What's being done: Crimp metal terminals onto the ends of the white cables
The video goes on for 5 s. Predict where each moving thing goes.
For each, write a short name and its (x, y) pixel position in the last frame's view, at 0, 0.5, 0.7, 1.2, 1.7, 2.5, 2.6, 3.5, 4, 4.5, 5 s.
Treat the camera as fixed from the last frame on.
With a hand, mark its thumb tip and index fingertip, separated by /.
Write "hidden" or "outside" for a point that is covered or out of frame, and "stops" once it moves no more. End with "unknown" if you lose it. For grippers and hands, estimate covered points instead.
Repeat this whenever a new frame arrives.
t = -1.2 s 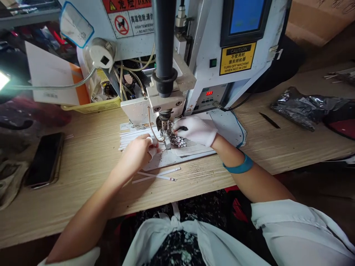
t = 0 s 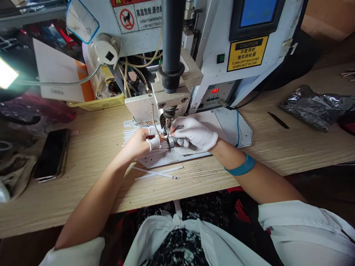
white flat cable: (158, 140) (159, 140) (159, 139) (159, 139) (168, 166) (159, 171) (159, 171) (159, 171) (159, 171) (159, 171) hidden
white flat cable: hidden hidden hidden hidden hidden (156, 140) (156, 140) (159, 140) (159, 140) (158, 140) (156, 178)
left hand: (166, 141)/(160, 144) (166, 141)/(160, 143) (167, 140)/(160, 144) (167, 142)/(159, 145) (162, 159)/(160, 164) (161, 142)/(156, 148) (162, 141)/(156, 147) (168, 141)/(163, 143) (167, 140)/(163, 142) (168, 139)/(161, 143) (155, 150)/(154, 151)
right hand: (170, 135)/(172, 131) (169, 135)/(173, 131) (169, 135)/(173, 131) (171, 134)/(174, 130) (184, 139)/(182, 139) (176, 132)/(176, 129) (174, 132)/(173, 129) (170, 135)/(170, 129) (170, 135)/(171, 128) (172, 133)/(175, 126) (183, 142)/(182, 145)

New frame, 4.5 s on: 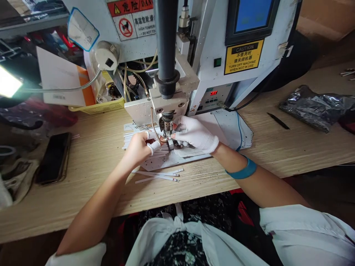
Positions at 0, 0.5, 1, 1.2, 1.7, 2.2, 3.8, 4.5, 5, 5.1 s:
white flat cable: (158, 143) (156, 181) stops
white flat cable: hidden hidden (158, 145) (157, 144) (157, 143) (159, 143) (162, 161) (150, 178) stops
left hand: (167, 142)/(160, 146) (155, 153)/(154, 154) (158, 146)/(158, 151) (162, 143)/(157, 150) (165, 143)/(160, 146) (168, 143)/(159, 146) (158, 163)/(160, 163) (154, 148)/(155, 151) (161, 144)/(158, 147) (162, 143)/(160, 146)
right hand: (171, 135)/(174, 128) (183, 144)/(181, 147) (177, 132)/(180, 135) (175, 133)/(175, 130) (170, 137)/(170, 132) (170, 137)/(170, 132) (180, 137)/(177, 137) (182, 131)/(180, 131) (181, 127)/(181, 127) (181, 127)/(179, 128)

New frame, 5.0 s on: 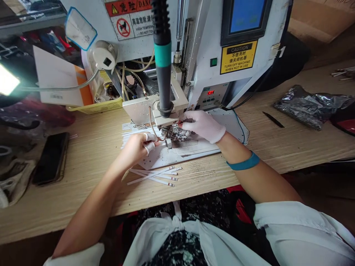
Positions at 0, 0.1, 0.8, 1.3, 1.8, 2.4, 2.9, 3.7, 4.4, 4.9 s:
white flat cable: (155, 143) (155, 143) (155, 141) (155, 141) (157, 140) (156, 141) (154, 174) (154, 174) (154, 174) hidden
left hand: (160, 143)/(157, 146) (160, 142)/(158, 145) (160, 141)/(155, 147) (160, 143)/(157, 146) (164, 141)/(160, 145) (166, 142)/(159, 146) (154, 151)/(153, 156) (159, 142)/(155, 146) (167, 143)/(159, 144) (163, 143)/(161, 144)
right hand: (179, 126)/(179, 126) (179, 126)/(176, 126) (166, 136)/(168, 132) (166, 136)/(168, 131) (167, 137)/(171, 131) (168, 136)/(171, 129) (183, 125)/(180, 126) (173, 135)/(170, 134) (169, 134)/(171, 133) (168, 135)/(168, 131)

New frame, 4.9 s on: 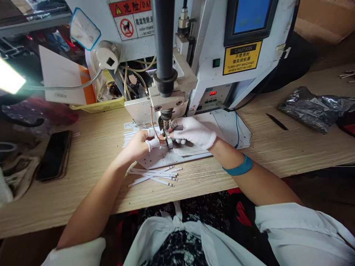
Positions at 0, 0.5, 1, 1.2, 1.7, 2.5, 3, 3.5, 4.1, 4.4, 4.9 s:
white flat cable: (156, 141) (157, 139) (157, 139) (157, 139) (164, 166) hidden hidden hidden hidden hidden hidden
left hand: (164, 143)/(162, 144) (165, 142)/(164, 144) (168, 142)/(163, 145) (168, 142)/(163, 145) (162, 161)/(162, 162) (152, 143)/(155, 146) (153, 144)/(156, 146) (162, 140)/(156, 146) (166, 142)/(159, 146) stops
right hand: (169, 135)/(169, 132) (168, 136)/(170, 131) (169, 137)/(170, 129) (169, 136)/(173, 128) (185, 126)/(185, 124) (178, 134)/(173, 132) (175, 138)/(176, 139) (169, 136)/(170, 133) stops

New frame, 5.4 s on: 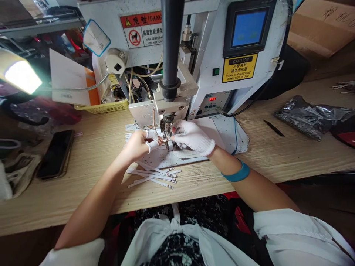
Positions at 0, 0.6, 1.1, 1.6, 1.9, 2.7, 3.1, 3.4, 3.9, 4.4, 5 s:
right hand: (170, 139)/(172, 132) (177, 139)/(175, 140) (175, 140)/(173, 144) (179, 131)/(175, 131) (172, 136)/(173, 133) (170, 138)/(170, 135) (169, 139)/(171, 135) (170, 139)/(172, 134) (177, 132)/(177, 132) (177, 137)/(174, 138) (174, 130)/(173, 131)

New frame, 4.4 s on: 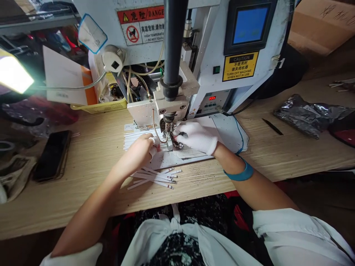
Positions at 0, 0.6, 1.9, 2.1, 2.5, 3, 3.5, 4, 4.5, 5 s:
white flat cable: hidden (156, 142) (158, 142) (159, 142) (159, 142) (159, 162) hidden hidden hidden hidden
right hand: (176, 136)/(174, 138) (174, 130)/(173, 130) (169, 139)/(171, 134) (169, 139)/(171, 135) (169, 139)/(171, 132) (181, 133)/(177, 134) (180, 129)/(175, 131) (171, 133)/(174, 131) (166, 138)/(172, 135) (167, 138)/(171, 134)

